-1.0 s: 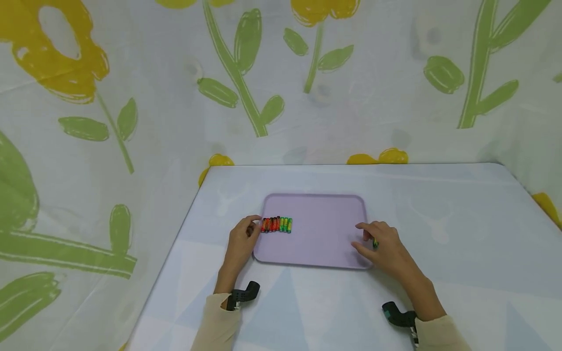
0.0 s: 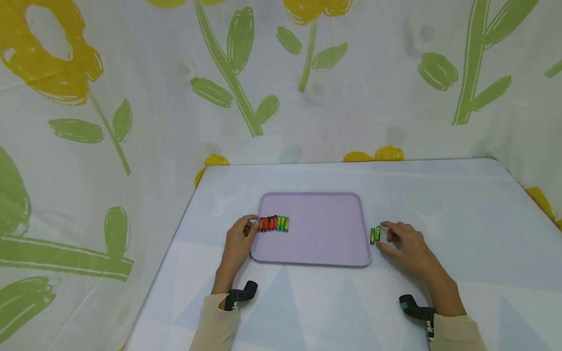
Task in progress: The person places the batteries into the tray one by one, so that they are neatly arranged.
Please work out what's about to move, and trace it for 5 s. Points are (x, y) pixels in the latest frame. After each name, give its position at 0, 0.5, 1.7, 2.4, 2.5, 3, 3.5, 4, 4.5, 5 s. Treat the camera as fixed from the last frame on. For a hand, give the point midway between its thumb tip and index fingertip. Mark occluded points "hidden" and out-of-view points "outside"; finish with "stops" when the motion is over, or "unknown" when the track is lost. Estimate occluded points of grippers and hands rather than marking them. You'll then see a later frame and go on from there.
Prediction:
green and yellow battery: (378, 234) (376, 232) (326, 227) (306, 226) (303, 225) (295, 224) stops
right hand: (378, 237) (375, 236) (324, 232) (304, 230) (302, 230) (293, 229) (289, 229) (299, 228) (329, 231) (360, 237)

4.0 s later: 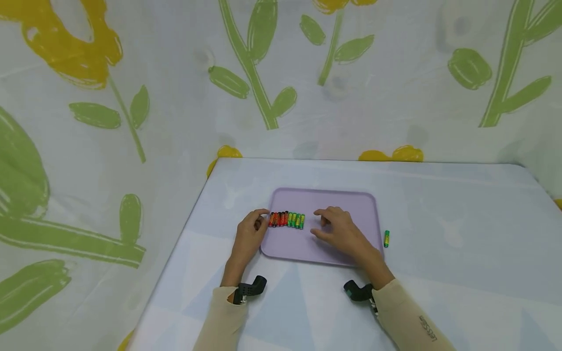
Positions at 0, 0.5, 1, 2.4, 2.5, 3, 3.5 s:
green and yellow battery: (386, 238) (386, 238) (386, 238) (386, 233) (380, 231) (353, 230) (328, 226)
right hand: (312, 225) (343, 231) (375, 238) (386, 237) (379, 237) (352, 236) (327, 231)

